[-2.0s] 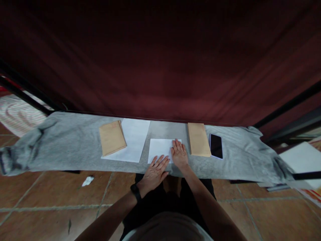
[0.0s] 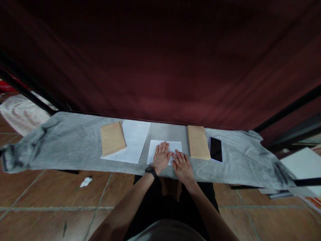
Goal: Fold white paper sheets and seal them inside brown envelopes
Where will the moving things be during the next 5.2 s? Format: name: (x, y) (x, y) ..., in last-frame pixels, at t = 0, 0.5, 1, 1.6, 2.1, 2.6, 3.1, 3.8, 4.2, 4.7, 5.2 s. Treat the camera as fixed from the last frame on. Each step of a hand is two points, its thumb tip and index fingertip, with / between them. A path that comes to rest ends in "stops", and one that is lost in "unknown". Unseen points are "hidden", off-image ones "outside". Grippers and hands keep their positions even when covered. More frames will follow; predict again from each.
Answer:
folded white paper sheet: (165, 153) (165, 152) (165, 153) (165, 153) (165, 153) (166, 153) (166, 152) (165, 153) (165, 153) (170, 137) (166, 152)
left hand: (170, 153)/(168, 144) (161, 152)/(159, 143) (161, 152)/(159, 143) (172, 168)/(172, 157) (164, 173)/(164, 160) (166, 167)/(164, 156) (165, 151)/(163, 143) (158, 159)/(154, 149) (158, 160)/(154, 149) (153, 159)/(150, 148) (147, 156)/(150, 151)
right hand: (173, 162)/(172, 154) (169, 155)/(168, 148) (172, 157)/(175, 148) (178, 163)/(179, 153) (176, 163)/(177, 154) (173, 171)/(173, 160) (172, 171)/(173, 160) (178, 157)/(182, 149) (179, 155)/(182, 153) (183, 142)/(181, 142) (175, 167)/(168, 163)

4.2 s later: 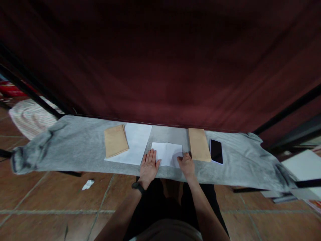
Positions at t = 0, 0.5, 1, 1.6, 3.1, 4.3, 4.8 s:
folded white paper sheet: (167, 155) (171, 138) (167, 153) (168, 153) (165, 154) stops
left hand: (159, 161)/(156, 151) (155, 160)/(152, 150) (149, 158)/(152, 153) (175, 152)/(176, 146) (154, 158)/(155, 158) (155, 151)/(154, 152) (155, 151)/(154, 152)
right hand: (180, 157)/(183, 155) (184, 144)/(182, 144) (176, 168)/(169, 164) (176, 172)/(170, 165) (177, 156)/(176, 157) (170, 156)/(169, 149) (165, 162)/(167, 152)

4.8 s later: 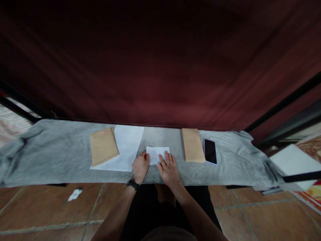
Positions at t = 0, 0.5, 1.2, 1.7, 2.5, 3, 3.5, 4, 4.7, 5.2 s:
left hand: (147, 155)/(146, 156) (162, 163)/(160, 154) (159, 163)/(157, 153) (162, 159)/(162, 151) (155, 162)/(153, 152) (160, 162)/(160, 153) (155, 162)/(155, 152) (163, 164)/(165, 155) (151, 165)/(151, 154) (158, 176)/(161, 165)
right hand: (158, 166)/(160, 156) (162, 163)/(162, 155) (164, 168)/(165, 158) (164, 170)/(166, 159) (165, 158)/(165, 149) (165, 158)/(165, 149) (160, 164)/(160, 154) (167, 172)/(166, 162) (166, 173)/(166, 162) (163, 172)/(160, 163)

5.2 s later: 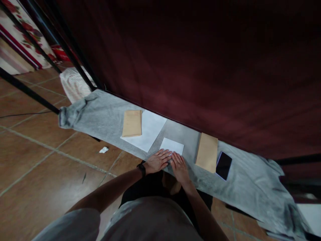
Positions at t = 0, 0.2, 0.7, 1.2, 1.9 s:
left hand: (168, 165)/(173, 158) (168, 165)/(173, 158) (168, 164)/(173, 158) (172, 162)/(176, 157) (181, 153)/(185, 146)
right hand: (173, 164)/(172, 155) (173, 160)/(174, 152) (177, 151)/(180, 144) (176, 168)/(176, 159) (175, 167)/(177, 159)

